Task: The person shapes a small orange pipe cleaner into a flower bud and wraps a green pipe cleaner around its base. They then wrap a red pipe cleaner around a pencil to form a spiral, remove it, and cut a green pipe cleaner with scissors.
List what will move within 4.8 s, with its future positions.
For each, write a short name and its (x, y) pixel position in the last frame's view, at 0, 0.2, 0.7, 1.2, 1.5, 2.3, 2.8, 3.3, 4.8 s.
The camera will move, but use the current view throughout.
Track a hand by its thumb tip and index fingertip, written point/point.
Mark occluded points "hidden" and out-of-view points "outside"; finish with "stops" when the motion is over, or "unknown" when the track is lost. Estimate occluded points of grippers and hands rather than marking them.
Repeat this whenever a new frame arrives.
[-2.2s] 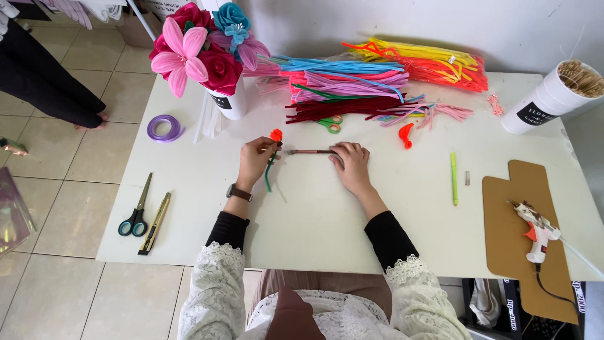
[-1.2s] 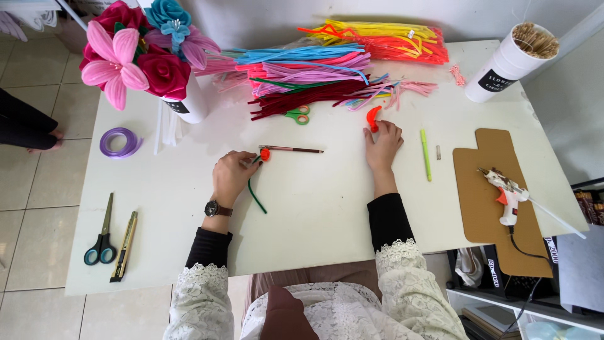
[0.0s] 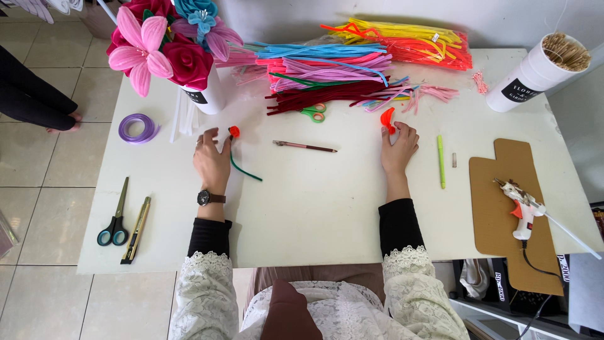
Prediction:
brown pencil: (305, 146) (305, 146) (305, 146) (305, 146) (305, 146) (305, 146) (305, 146) (298, 128) (353, 157)
long red-orange pipe cleaner: hidden hidden hidden (359, 34) (360, 29) (361, 17) (332, 205) (367, 206) (350, 211)
left hand: (227, 140)/(217, 133) (278, 132)/(283, 125) (331, 49)/(338, 30) (340, 32)/(341, 34) (346, 17)/(348, 17) (323, 7)/(329, 7) (314, 193)/(323, 196) (277, 136)/(274, 132) (302, 167)/(304, 169)
right hand: (384, 129)/(395, 126) (400, 125)/(404, 124) (414, 130)/(411, 129) (411, 131)/(406, 129) (414, 128)/(408, 126) (421, 126)/(416, 124) (334, 205)/(330, 208) (369, 158)/(353, 159) (338, 161)/(336, 162)

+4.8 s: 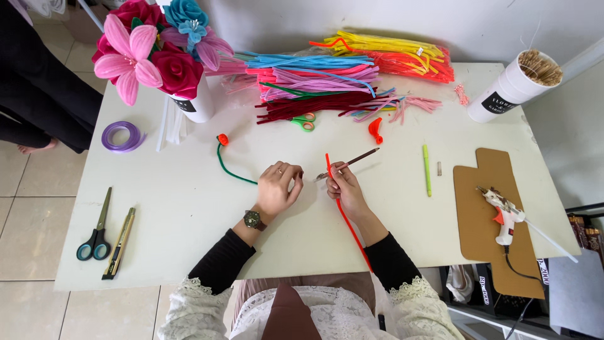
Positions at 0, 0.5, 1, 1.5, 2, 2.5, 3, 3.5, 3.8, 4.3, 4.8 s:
brown pencil: (347, 163) (338, 167) (335, 170) (356, 165) (358, 163) (358, 164) (352, 165) (336, 181) (335, 177) stops
left hand: (299, 174)/(301, 176) (315, 188)/(319, 174) (318, 189)/(322, 173) (277, 155)/(285, 162) (261, 151)/(261, 168) (283, 167)/(292, 151) (304, 176)/(303, 149) (311, 186)/(317, 176) stops
right hand: (333, 168)/(331, 169) (325, 175)/(323, 176) (323, 177)/(318, 178) (338, 166)/(337, 166) (344, 162)/(342, 162) (343, 163)/(341, 163) (336, 166)/(334, 167) (319, 183)/(315, 179) (320, 178)/(317, 173) stops

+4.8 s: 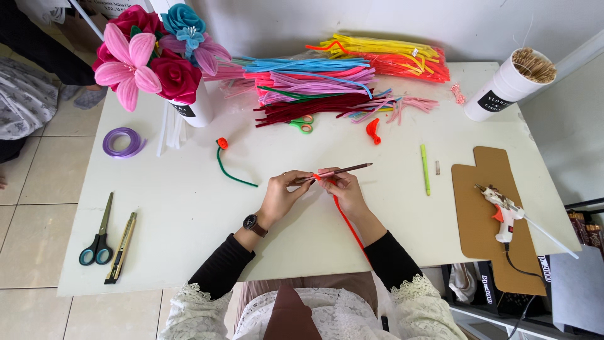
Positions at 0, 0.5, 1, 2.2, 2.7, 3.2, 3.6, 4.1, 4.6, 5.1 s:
brown pencil: (331, 174) (330, 172) (329, 179) (328, 174) (326, 179) (327, 180) (328, 182) (335, 176) (355, 197) (369, 261)
long red-orange pipe cleaner: (343, 215) (344, 214) (350, 219) (344, 219) (343, 218) (343, 217) (347, 220) (355, 231) (347, 204) (349, 252)
left hand: (311, 183)/(313, 176) (311, 182)/(313, 175) (308, 186)/(312, 179) (306, 182)/(318, 172) (311, 187)/(314, 182) (310, 187)/(313, 182) (309, 187)/(313, 184) (314, 187)/(321, 180) (329, 205)/(335, 200) (339, 255)/(346, 251)
right hand: (318, 182)/(318, 172) (316, 183)/(318, 172) (313, 188)/(313, 178) (321, 181)/(319, 180) (317, 184)/(315, 182) (317, 185)/(315, 182) (313, 186)/(311, 183) (321, 185)/(321, 184) (336, 204)/(335, 201) (347, 248)/(348, 249)

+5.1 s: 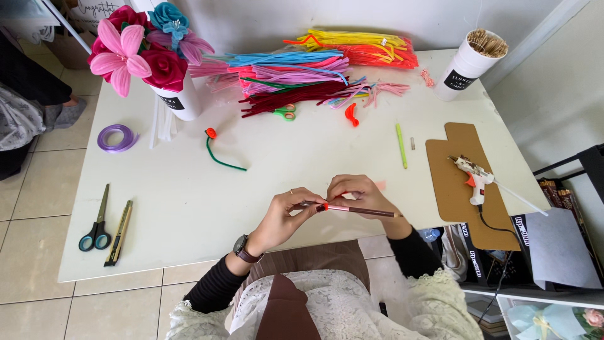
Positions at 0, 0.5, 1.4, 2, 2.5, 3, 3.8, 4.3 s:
brown pencil: (345, 209) (325, 206) (344, 187) (346, 219) (330, 181) (353, 210) (325, 217) (338, 198)
long red-orange pipe cleaner: (328, 205) (385, 170) (336, 220) (356, 181) (368, 209) (335, 214) (361, 215) (326, 217)
left hand: (319, 206)/(324, 203) (318, 208)/(323, 206) (309, 199)/(313, 195) (323, 224)/(326, 218) (311, 193)/(312, 189) (324, 217)/(328, 212) (304, 227)/(305, 218) (309, 212)/(310, 208)
right hand: (326, 203)/(328, 203) (332, 202)/(334, 207) (336, 205)/(329, 207) (337, 199)/(337, 204) (334, 211)/(331, 210) (341, 209)/(342, 209) (339, 218)/(343, 226) (335, 226)/(332, 224)

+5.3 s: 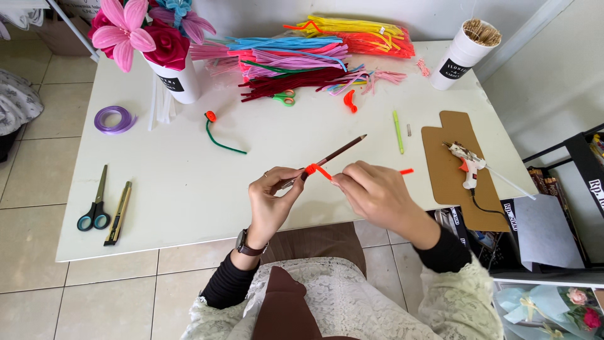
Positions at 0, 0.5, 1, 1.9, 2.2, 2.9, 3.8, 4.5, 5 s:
brown pencil: (324, 161) (350, 214) (331, 193) (338, 205) (333, 181) (335, 226) (345, 230) (336, 187) (338, 221)
long red-orange pipe cleaner: (327, 176) (333, 210) (326, 193) (330, 205) (324, 187) (328, 224) (329, 229) (325, 194) (330, 221)
left hand: (304, 178)/(303, 173) (323, 215)/(325, 213) (312, 203)/(311, 196) (316, 216)/(316, 209) (312, 197)/(311, 192) (315, 230)/(317, 225) (316, 230)/(316, 227) (313, 203)/(311, 200) (313, 224)/(316, 219)
right hand: (338, 178)/(340, 181) (334, 197)/(334, 198) (344, 184)/(351, 190) (344, 193)/(346, 197) (341, 197)/(342, 203) (339, 210)/(341, 213) (332, 220)/(335, 221) (333, 197)/(336, 195) (336, 212)/(342, 214)

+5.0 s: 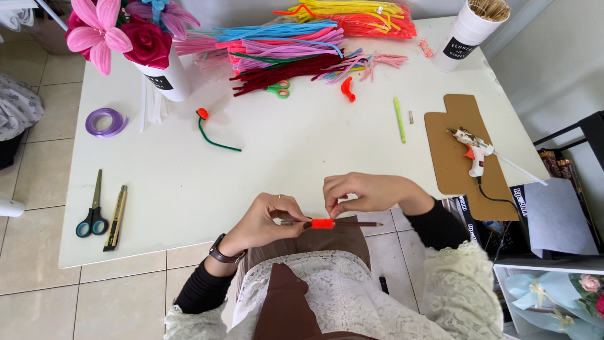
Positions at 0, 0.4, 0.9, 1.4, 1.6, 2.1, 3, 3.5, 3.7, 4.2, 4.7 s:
brown pencil: (332, 224) (323, 175) (335, 181) (339, 204) (334, 227) (339, 264) (329, 193) (323, 184) (320, 183) stops
long red-orange pipe cleaner: (323, 224) (317, 179) (324, 187) (323, 210) (323, 229) (329, 265) (319, 201) (316, 187) (314, 183) (306, 183) (310, 179)
left hand: (306, 228)/(309, 222) (305, 192)/(304, 187) (312, 198)/(310, 193) (310, 211)/(310, 217) (313, 227)/(317, 232) (324, 262)/(332, 262) (310, 209)/(319, 206) (305, 194)/(309, 184) (301, 190)/(305, 182) (294, 187)/(297, 180) (297, 189)/(299, 176)
right hand: (329, 215)/(335, 217) (329, 178)/(327, 177) (332, 185)/(334, 186) (328, 214)/(332, 205) (333, 233)/(329, 226) (338, 262)/(333, 263) (328, 196)/(322, 192) (324, 187)/(325, 181) (322, 186)/(322, 181) (314, 186)/(314, 180) (319, 181)/(320, 175)

